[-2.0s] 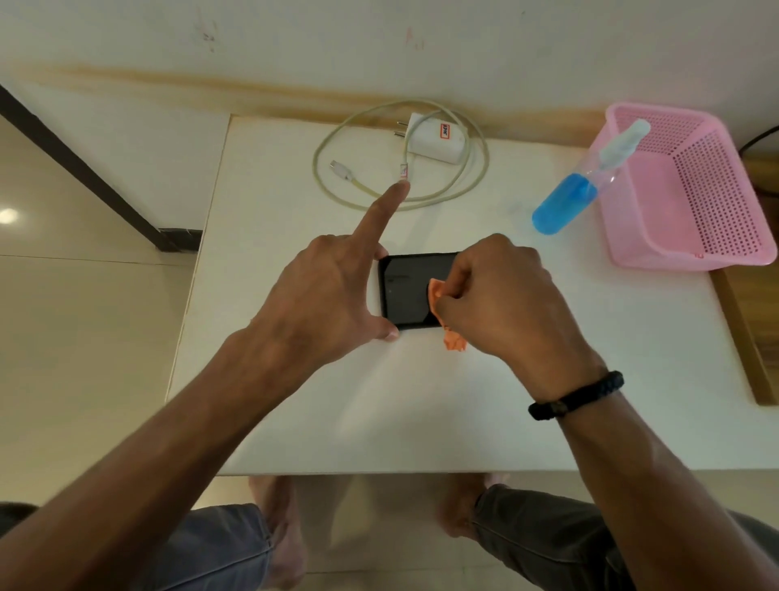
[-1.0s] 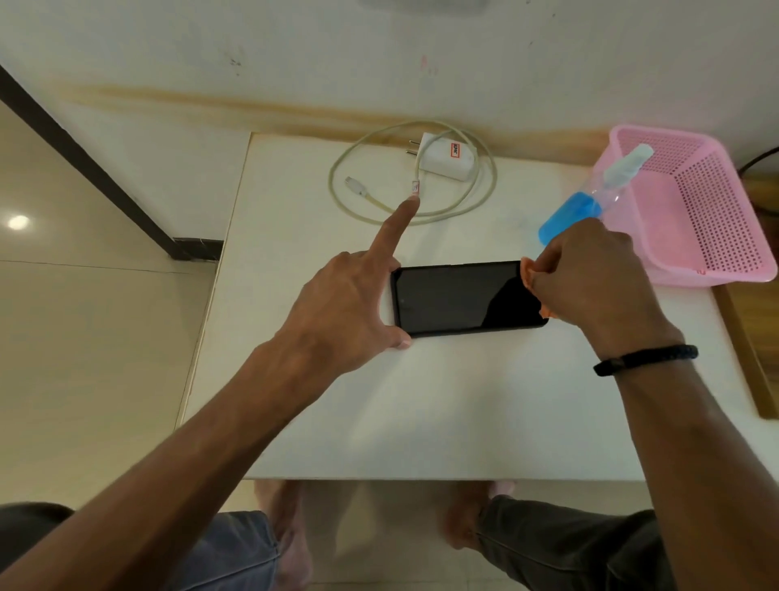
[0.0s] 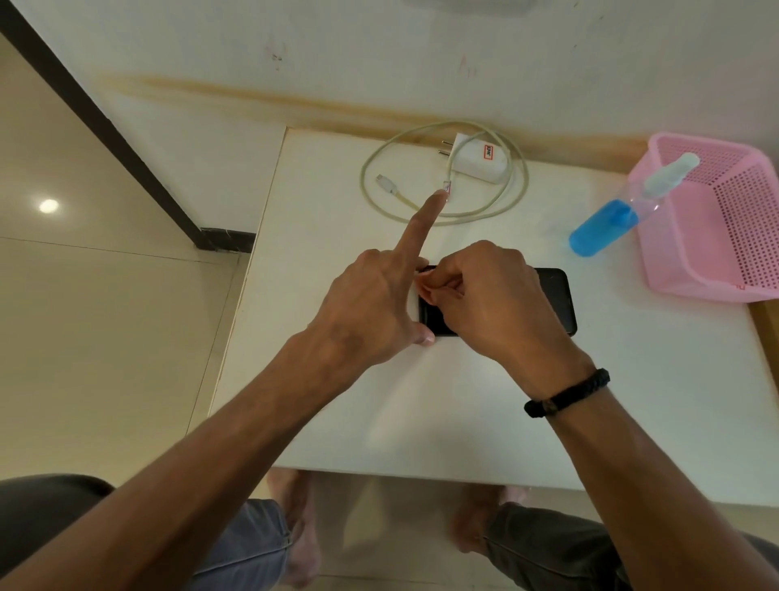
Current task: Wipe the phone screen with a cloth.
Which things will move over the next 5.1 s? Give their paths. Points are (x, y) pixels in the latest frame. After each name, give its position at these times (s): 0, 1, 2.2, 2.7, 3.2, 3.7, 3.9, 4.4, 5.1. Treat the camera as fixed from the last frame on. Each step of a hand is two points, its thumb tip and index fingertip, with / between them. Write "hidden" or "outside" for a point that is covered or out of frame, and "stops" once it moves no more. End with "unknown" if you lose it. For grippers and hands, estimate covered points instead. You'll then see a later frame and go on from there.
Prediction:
orange cloth: (425, 285) (499, 324) (434, 290) (530, 277) (552, 319) (453, 320) (430, 332) (453, 219) (558, 213)
left hand: (428, 345)/(438, 192) (437, 341)/(455, 197) (431, 344)/(445, 199) (436, 340)/(447, 200) (435, 340)/(438, 199) (435, 344)/(439, 200) (428, 336)/(445, 200) (442, 152)/(436, 178) (519, 187)/(534, 182)
right hand: (429, 280)/(424, 286) (509, 318)/(501, 300) (435, 288)/(433, 283) (556, 277)/(543, 267) (550, 296)/(571, 283) (451, 297)/(463, 288) (423, 290)/(430, 284) (472, 220)/(450, 209) (575, 216)/(561, 221)

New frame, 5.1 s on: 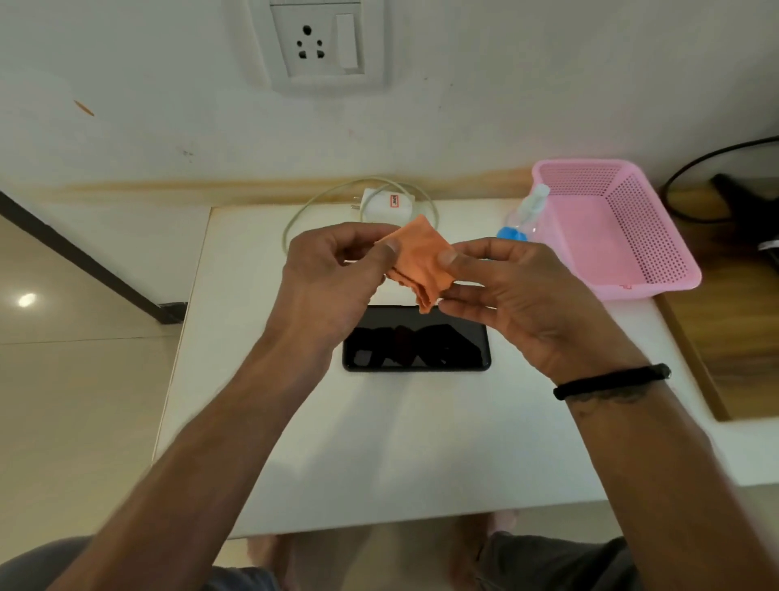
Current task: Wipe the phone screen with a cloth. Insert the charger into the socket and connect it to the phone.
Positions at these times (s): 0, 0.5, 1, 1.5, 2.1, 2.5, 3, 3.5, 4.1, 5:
orange cloth: (419, 260) (501, 241) (620, 233) (634, 244) (608, 283) (569, 342) stops
white charger adapter: (387, 206) (387, 206) (387, 206) (387, 206) (387, 206) (387, 206) (387, 206) (387, 206) (403, 224) (339, 147)
left hand: (390, 240)/(402, 234) (505, 243)/(477, 207) (595, 239)/(596, 206) (607, 249)/(598, 212) (586, 251)/(569, 223) (574, 257)/(559, 234) (486, 238)/(476, 217) (383, 208)/(389, 184) (353, 177)/(346, 153) (324, 127)/(307, 111)
right hand: (446, 255)/(445, 259) (536, 236)/(535, 232) (655, 251)/(654, 230) (669, 220)/(662, 223) (660, 223)/(637, 264) (575, 292)/(597, 316) (479, 271)/(490, 285) (404, 218)/(392, 196) (380, 237)/(398, 207) (321, 170)/(340, 136)

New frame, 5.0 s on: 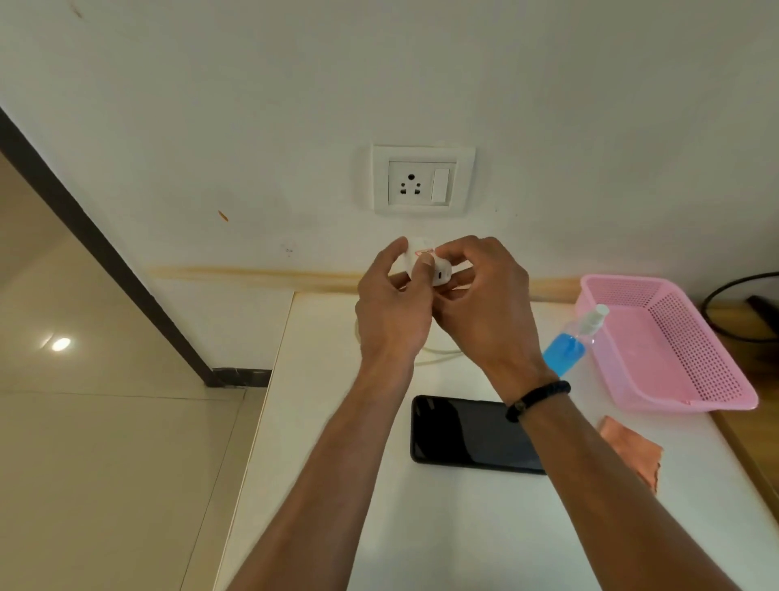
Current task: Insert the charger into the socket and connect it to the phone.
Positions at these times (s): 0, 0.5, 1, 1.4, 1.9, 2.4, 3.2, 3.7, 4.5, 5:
white charger adapter: (427, 262) (411, 216) (413, 219) (411, 219) (410, 214) stops
white charging cable: (436, 356) (436, 356) (436, 356) (436, 356) (436, 356) (436, 356) (436, 356) (407, 309) (408, 309) (394, 320)
left hand: (427, 253)/(409, 236) (407, 226)/(389, 211) (405, 236)/(398, 216) (401, 234)/(390, 217) (398, 230)/(389, 224) (390, 230)/(387, 221) (383, 288)/(380, 288) (390, 339)/(382, 314) (407, 240)/(412, 238) (394, 263)/(409, 242)
right hand: (418, 283)/(435, 257) (421, 236)/(427, 218) (426, 251)/(430, 226) (425, 247)/(429, 222) (418, 238)/(429, 220) (422, 231)/(431, 209) (435, 325)/(432, 316) (415, 341)/(421, 356) (424, 241)/(420, 242) (410, 241)/(408, 258)

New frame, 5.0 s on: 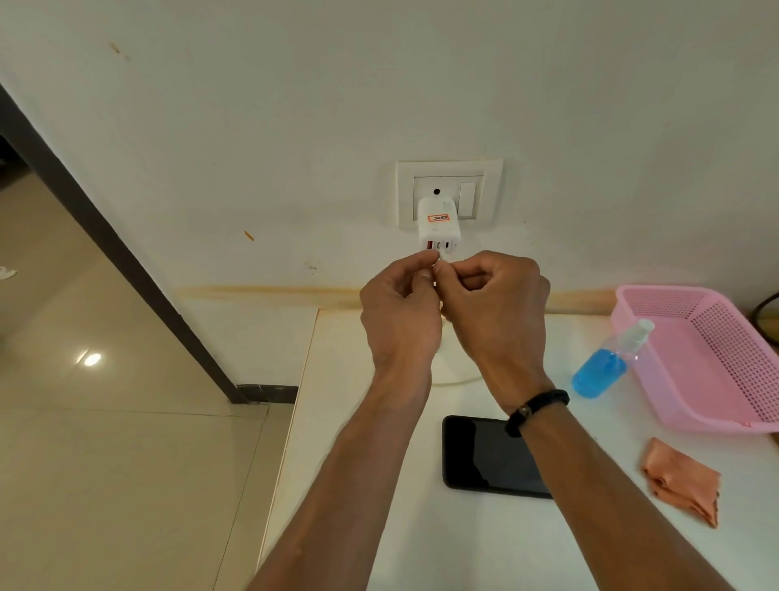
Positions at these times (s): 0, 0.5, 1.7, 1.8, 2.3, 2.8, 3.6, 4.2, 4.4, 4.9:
black smartphone: (504, 457) (504, 457) (504, 457) (504, 457) (504, 457) (504, 457) (504, 457) (524, 463) (537, 457) (551, 396)
white charging cable: (448, 353) (449, 353) (432, 334) (432, 336) (504, 388) (494, 477) outside outside outside outside
left hand: (423, 280)/(438, 259) (420, 282)/(438, 253) (407, 383)/(412, 363) (401, 383)/(405, 367) (500, 414)/(494, 429) (481, 354)/(501, 385) outside/(587, 566) (519, 511)/(495, 430) (535, 519)/(515, 420) (533, 463)/(518, 366)
right hand: (439, 258)/(438, 275) (438, 247)/(444, 270) (459, 326)/(463, 306) (460, 328)/(463, 306) (533, 352)/(537, 349) (480, 467)/(457, 462) (609, 399)/(592, 396) (609, 412)/(612, 417) (639, 399)/(637, 400) (674, 370)/(650, 353)

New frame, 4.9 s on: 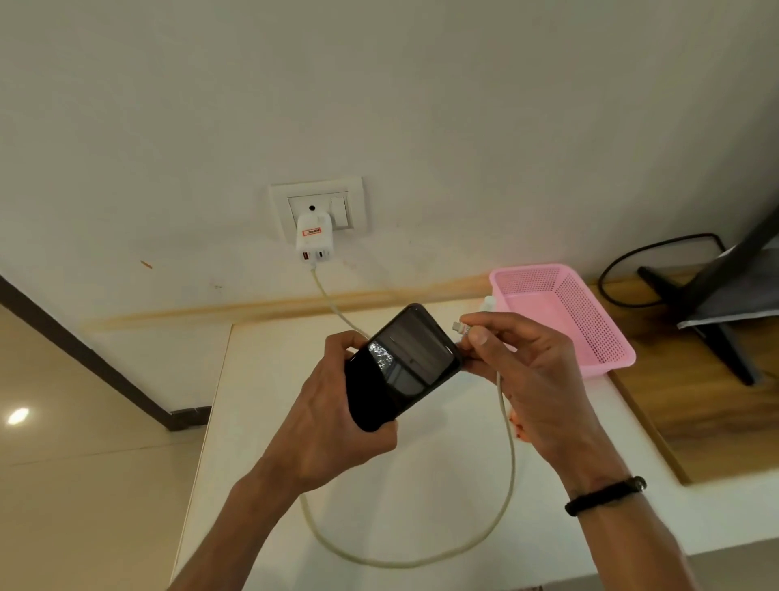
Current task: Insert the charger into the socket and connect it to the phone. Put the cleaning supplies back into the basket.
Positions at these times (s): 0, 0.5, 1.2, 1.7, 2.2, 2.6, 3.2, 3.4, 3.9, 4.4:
black smartphone: (399, 368) (395, 378) (384, 413) (393, 442) (386, 447) stops
white charging cable: (341, 554) (343, 552) (326, 549) (333, 546) (330, 542) (346, 544) stops
spray bottle of blue liquid: (487, 307) (487, 307) (487, 307) (487, 307) (487, 307) (487, 307) (487, 307) (487, 307) (487, 307) (479, 341)
left hand: (395, 425)/(372, 348) (374, 428)/(371, 354) (356, 466)/(367, 386) (371, 484)/(384, 415) (372, 482)/(385, 411) (366, 433)/(370, 374) (344, 354)/(342, 348) (361, 353)/(362, 360) (447, 355)/(439, 343) (440, 372)/(423, 347)
right hand: (479, 333)/(466, 322) (466, 354)/(455, 343) (447, 392)/(441, 386) (466, 429)/(453, 419) (466, 439)/(452, 422) (470, 433)/(454, 408) (452, 398)/(450, 386) (470, 377)/(478, 371) (473, 334)/(509, 303) (473, 323)/(489, 314)

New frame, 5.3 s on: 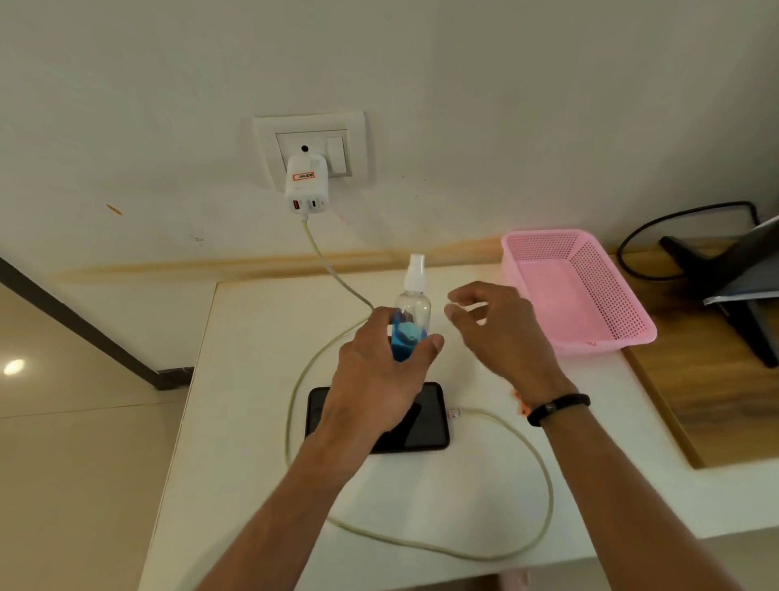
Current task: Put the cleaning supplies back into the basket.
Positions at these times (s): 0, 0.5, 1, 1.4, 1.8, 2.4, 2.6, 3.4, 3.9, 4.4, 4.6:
spray bottle of blue liquid: (411, 319) (417, 320) (411, 328) (421, 332) (418, 331) (401, 317) (402, 319) (469, 295) (592, 273) (557, 283) (556, 284)
small clear bottle cap: hidden (447, 338) (460, 282) (456, 270) (444, 274) (418, 263) (418, 265) (478, 245) (633, 220) (583, 261) (576, 260)
left hand: (439, 328)/(412, 316) (445, 339)/(410, 301) (432, 342)/(403, 310) (441, 349)/(409, 313) (440, 346)/(405, 309) (432, 320)/(390, 292) (431, 325)/(390, 295) (506, 307)/(460, 270) (543, 336)/(520, 294) (536, 326)/(514, 293) (525, 315)/(506, 287)
right hand: (448, 300)/(448, 295) (452, 347)/(439, 330) (465, 277)/(458, 265) (465, 262)/(459, 263) (456, 267)/(449, 266) (393, 302)/(421, 244) (395, 303)/(422, 248) (469, 264)/(487, 247) (583, 262)/(605, 262) (543, 285)/(571, 264) (540, 286)/(567, 266)

